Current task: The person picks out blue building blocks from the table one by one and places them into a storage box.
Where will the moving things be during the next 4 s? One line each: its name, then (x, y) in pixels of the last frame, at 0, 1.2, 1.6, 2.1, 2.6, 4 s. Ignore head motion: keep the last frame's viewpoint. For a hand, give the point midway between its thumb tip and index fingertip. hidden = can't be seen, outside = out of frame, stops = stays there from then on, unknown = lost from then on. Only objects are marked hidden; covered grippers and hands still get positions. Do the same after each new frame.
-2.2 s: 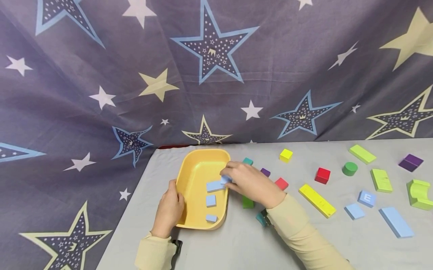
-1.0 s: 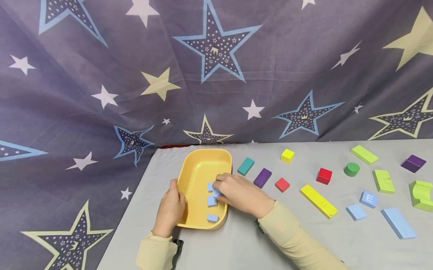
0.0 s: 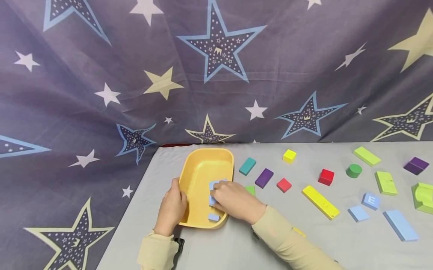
small light blue square block: (213, 201) hidden (217, 207) stops
right hand: (210, 200) (209, 205) (214, 207) (220, 209) (231, 209) (258, 204)

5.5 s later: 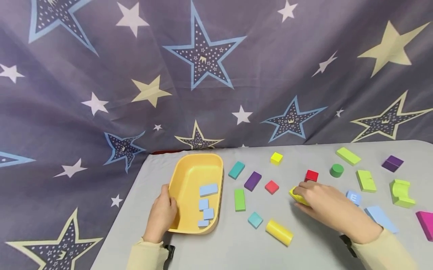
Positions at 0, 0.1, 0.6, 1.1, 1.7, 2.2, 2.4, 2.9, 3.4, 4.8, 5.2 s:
short flat light blue block: (340, 209) (340, 209) (340, 209) (340, 209) (344, 208) (342, 207) (341, 206) (338, 204) (329, 199) (296, 198) (290, 199)
right hand: (290, 201) (293, 202) (307, 203) (321, 208) (330, 211) (330, 211) (329, 210) (328, 209) (319, 203) (288, 202) (281, 203)

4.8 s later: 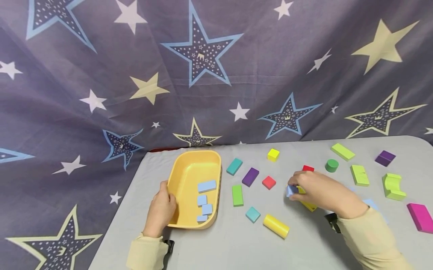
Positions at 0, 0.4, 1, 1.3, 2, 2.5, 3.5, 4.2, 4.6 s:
short flat light blue block: (292, 191) (286, 192) (272, 191) (268, 190) (257, 191) (250, 192) (241, 191) (231, 191) (227, 190)
right hand: (284, 197) (278, 197) (265, 194) (260, 193) (250, 195) (244, 196) (235, 194) (225, 196) (220, 195)

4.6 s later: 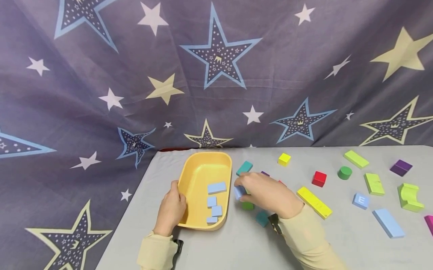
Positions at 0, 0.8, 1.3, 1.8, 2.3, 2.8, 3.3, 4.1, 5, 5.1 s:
short flat light blue block: (240, 192) (231, 194) (226, 197) (222, 199) (217, 203) (216, 206) (214, 206) stops
right hand: (232, 196) (224, 196) (219, 201) (215, 203) (212, 205) (211, 208) stops

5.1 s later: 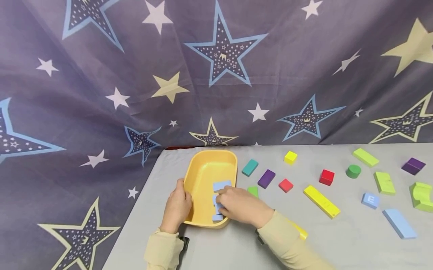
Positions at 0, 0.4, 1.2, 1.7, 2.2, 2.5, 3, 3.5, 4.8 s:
right hand: (215, 206) (218, 206) (228, 206) (240, 207) (247, 207) (251, 208) (259, 208) (266, 210) (297, 199)

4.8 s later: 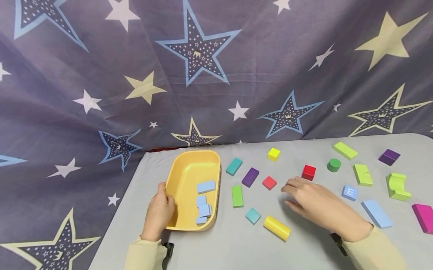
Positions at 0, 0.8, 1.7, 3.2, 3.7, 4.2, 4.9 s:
long light blue rectangular block: (377, 214) (377, 214) hidden hidden (376, 211) (371, 205) (358, 194)
right hand: (278, 197) (301, 197) (330, 193) unknown

